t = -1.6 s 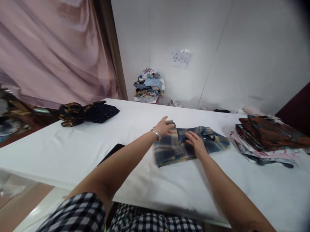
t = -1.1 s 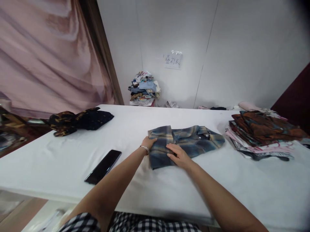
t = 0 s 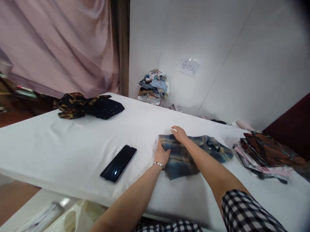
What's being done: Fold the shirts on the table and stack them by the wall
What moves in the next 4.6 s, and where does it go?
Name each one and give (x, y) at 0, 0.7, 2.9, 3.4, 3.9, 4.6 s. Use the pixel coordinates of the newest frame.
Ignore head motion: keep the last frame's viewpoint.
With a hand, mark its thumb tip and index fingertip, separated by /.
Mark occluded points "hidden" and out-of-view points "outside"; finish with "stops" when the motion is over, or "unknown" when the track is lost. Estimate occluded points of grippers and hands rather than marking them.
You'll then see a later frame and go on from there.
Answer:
blue and tan plaid shirt: (195, 153) (174, 153) (190, 149) (192, 149) (193, 149) (191, 152)
left hand: (169, 150)/(159, 139) (148, 143)/(140, 135) (185, 150)/(182, 143) (183, 165)/(187, 161) (184, 164)/(187, 162) (191, 141)/(189, 132)
right hand: (171, 132)/(169, 130) (175, 150)/(173, 143) unknown

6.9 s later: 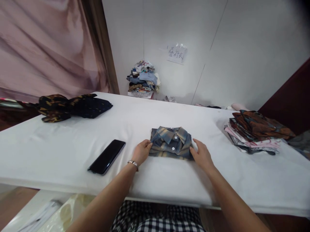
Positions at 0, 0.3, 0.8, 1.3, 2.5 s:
left hand: (152, 144)/(152, 147) (150, 145)/(150, 148) (167, 131)/(164, 126) (158, 136)/(160, 125) (165, 151)/(168, 148)
right hand: (191, 147)/(190, 142) (175, 147)/(176, 136) (179, 145)/(179, 137) (188, 139)/(188, 133) (182, 145)/(179, 143)

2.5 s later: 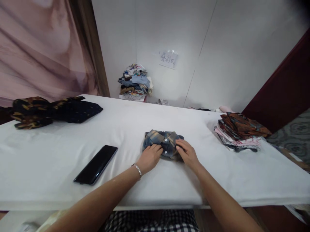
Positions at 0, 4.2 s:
blue and tan plaid shirt: (165, 144) (257, 104)
left hand: (160, 154)/(163, 152) (153, 139)/(155, 138)
right hand: (176, 148)/(173, 145) (266, 104)/(272, 104)

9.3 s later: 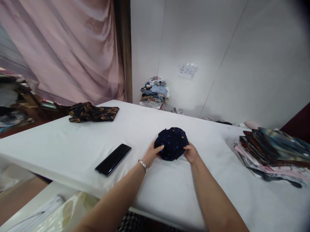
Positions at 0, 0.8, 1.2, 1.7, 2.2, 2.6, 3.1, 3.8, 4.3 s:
navy polka-dot shirt: (171, 143) (165, 146) (169, 148) (170, 148) (169, 144) (166, 148) (179, 121) (209, 99) (213, 123)
left hand: (164, 147)/(162, 142) (146, 136)/(146, 135) (161, 154)/(168, 154) (156, 145)/(159, 138) (158, 142)/(155, 133) (159, 143)/(157, 131) (164, 145)/(157, 133) (185, 152)/(175, 136) (153, 120)/(155, 116)
right hand: (184, 149)/(183, 142) (186, 138)/(185, 136) (171, 134)/(167, 121) (172, 136)/(170, 134) (175, 130)/(177, 129) (160, 145)/(161, 134) (180, 101)/(183, 100) (244, 47)/(247, 45) outside

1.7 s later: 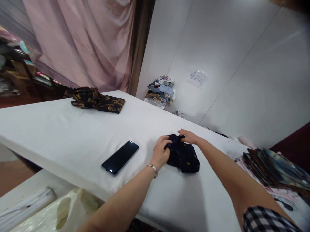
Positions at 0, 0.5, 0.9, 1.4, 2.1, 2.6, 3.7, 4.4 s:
navy polka-dot shirt: (180, 154) (181, 150) (177, 154) (196, 128) (240, 115) (238, 139) (182, 161) (183, 157)
left hand: (168, 148)/(173, 142) (170, 146)/(167, 135) (171, 147)/(169, 134) (177, 150)/(170, 136) (201, 162)/(189, 142) (174, 123)/(174, 119) (168, 146)/(167, 146) (182, 111)/(177, 104)
right hand: (182, 141)/(180, 138) (191, 137)/(191, 136) (172, 149)/(173, 137) (203, 108)/(204, 108) (293, 72)/(295, 71) outside (219, 169)/(212, 166) (213, 132)/(214, 127)

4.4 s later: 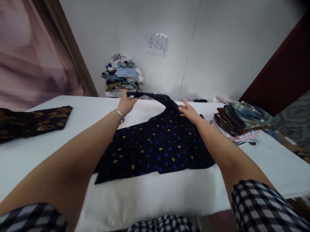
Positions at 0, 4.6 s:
navy polka-dot shirt: (155, 147) (142, 144)
right hand: (179, 108)/(180, 102) (206, 136)/(207, 133)

